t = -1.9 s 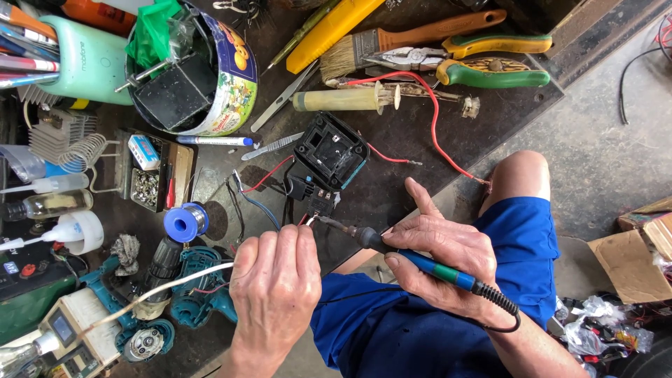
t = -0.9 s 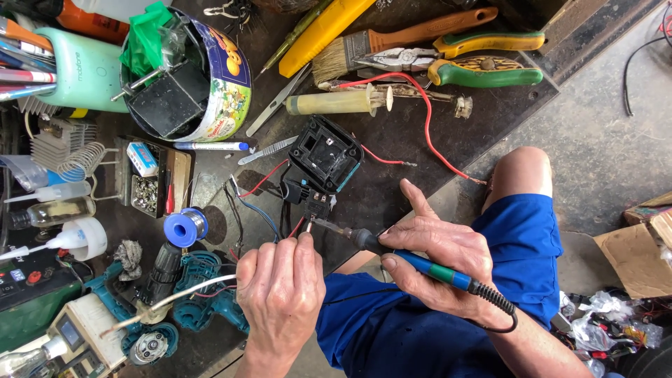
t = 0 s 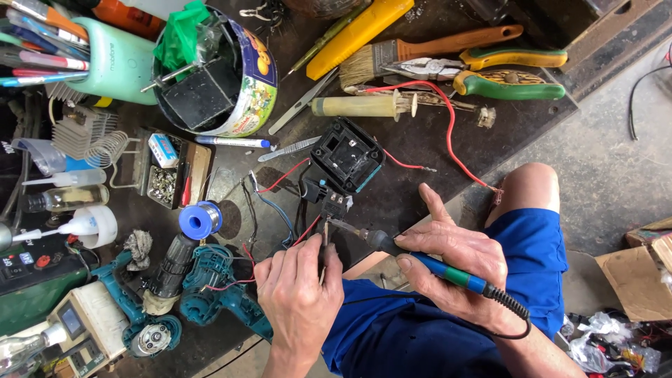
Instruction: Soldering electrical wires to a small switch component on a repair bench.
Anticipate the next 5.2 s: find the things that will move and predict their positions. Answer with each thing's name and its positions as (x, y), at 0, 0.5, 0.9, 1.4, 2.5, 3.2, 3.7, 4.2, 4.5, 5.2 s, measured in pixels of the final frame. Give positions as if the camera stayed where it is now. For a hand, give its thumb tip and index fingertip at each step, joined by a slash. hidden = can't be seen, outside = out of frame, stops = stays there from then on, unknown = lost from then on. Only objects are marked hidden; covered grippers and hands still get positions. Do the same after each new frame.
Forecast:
white wire: (324, 242) (320, 253) (318, 255) (306, 328) (315, 306) (312, 299) (298, 297) (296, 297) (283, 309) (299, 237)
left hand: (327, 244)/(320, 239) (319, 243)/(320, 243) (315, 244)/(315, 248) (319, 247)/(317, 251) (316, 246)/(310, 250) (317, 244)/(315, 241) (309, 239)/(313, 239) (310, 236)/(313, 240) (307, 236)/(309, 239) (307, 230)/(306, 229)

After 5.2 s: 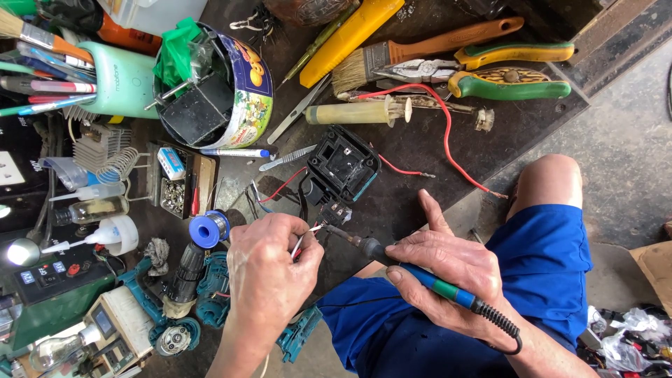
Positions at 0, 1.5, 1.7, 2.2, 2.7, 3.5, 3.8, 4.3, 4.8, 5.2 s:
blue soldering iron: (407, 267) (409, 266) (409, 265) (416, 263) (379, 228) (396, 217) (406, 219) (405, 224) (399, 243) (403, 237)
white wire: (297, 247) (315, 231) (316, 231) (316, 229) (315, 229) (223, 286) (313, 236) (302, 250) (262, 287) (262, 287)
small black trigger switch: (329, 206) (329, 206) (329, 206) (329, 206) (322, 207) (321, 208) (323, 206) (319, 208) (313, 209) (313, 209)
left hand: (306, 239)/(304, 239) (306, 241)/(311, 243) (305, 239)/(311, 244) (300, 243)/(308, 244) (300, 243)/(305, 242) (301, 235)/(303, 246) (311, 245)/(306, 237) (312, 251)/(305, 244) (231, 277)/(209, 267) (226, 246)/(193, 204)
right hand: (389, 272)/(390, 249) (394, 272)/(393, 249) (392, 270)/(392, 248) (410, 266)/(406, 245) (376, 245)/(369, 219) (390, 233)/(390, 209) (402, 235)/(403, 206) (407, 239)/(405, 210) (395, 250)/(392, 232) (404, 248)/(399, 226)

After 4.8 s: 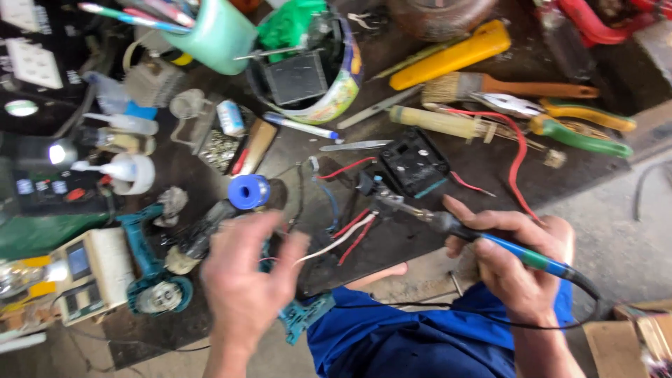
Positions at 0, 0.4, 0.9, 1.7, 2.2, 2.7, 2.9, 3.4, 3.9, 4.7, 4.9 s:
blue soldering iron: (478, 236) (472, 235) (472, 238) (474, 249) (469, 251) (460, 251) stops
blue solder wire spool: (249, 192) (253, 190) (277, 195) (328, 205) hidden hidden hidden hidden hidden hidden hidden
left hand: (296, 233)/(279, 217) (269, 210)/(250, 160) (222, 179)/(223, 162) (351, 194)/(351, 196) (337, 193)/(359, 182) (348, 196)/(366, 191) (354, 195)/(363, 193) (355, 197)/(359, 198) (354, 200)/(357, 202) (356, 203)/(361, 206) (359, 205)/(362, 206)
right hand: (476, 240)/(468, 226) (474, 244)/(468, 225) (474, 246)/(467, 228) (471, 245)/(460, 242) (465, 248)/(458, 240) (456, 249)/(449, 236) (453, 250)/(448, 236) (455, 248)/(448, 237) (452, 252)/(448, 238) stops

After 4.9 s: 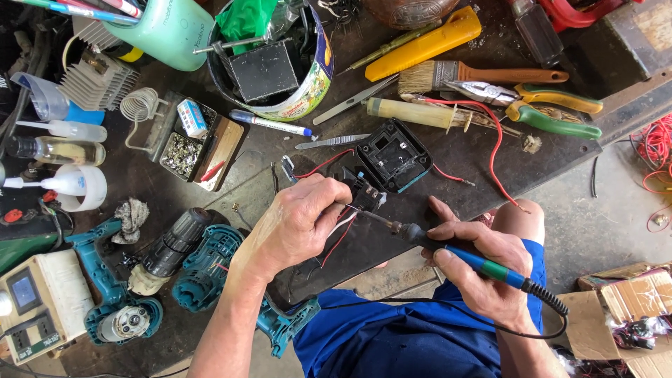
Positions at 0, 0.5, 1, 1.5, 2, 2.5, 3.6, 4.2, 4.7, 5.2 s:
blue soldering iron: (444, 246) (446, 246) (443, 248) (443, 247) (443, 246) (461, 238) (477, 228) (428, 216) (399, 203) (400, 201)
white wire: (334, 229) (334, 229) (262, 281) (351, 220) stops
left hand: (340, 203)/(344, 204) (327, 204)/(330, 195) (343, 222)/(341, 228) stops
right hand: (442, 246)/(434, 234) (444, 245)/(439, 233) (439, 250)/(432, 234) (441, 249)/(435, 234) (441, 248)/(434, 234) (461, 239)/(452, 227) (483, 230)/(470, 217) (399, 241)/(414, 221) (372, 216)/(387, 204) (370, 215)/(389, 202)

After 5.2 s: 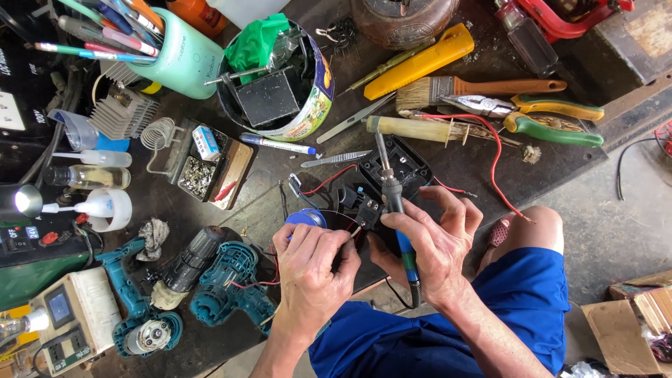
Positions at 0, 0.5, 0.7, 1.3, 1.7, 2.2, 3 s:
blue soldering iron: (398, 215) (393, 216) (393, 216) (392, 218) (391, 218) (392, 219) (436, 228)
white wire: (354, 233) (355, 233) (356, 233) (356, 232) (356, 233) (355, 233) (333, 254)
left hand: (346, 237)/(347, 243) (347, 237)/(347, 243) (349, 238)/(348, 242) (351, 238)/(350, 239) (351, 236)/(350, 242) (352, 237)/(350, 243) (343, 263)/(333, 256)
right hand: (370, 230)/(387, 217) (370, 229)/(385, 221) (371, 228)/(384, 222) (373, 228)/(384, 223) (374, 227)/(384, 224) (376, 226)/(385, 221) (416, 248)/(434, 238)

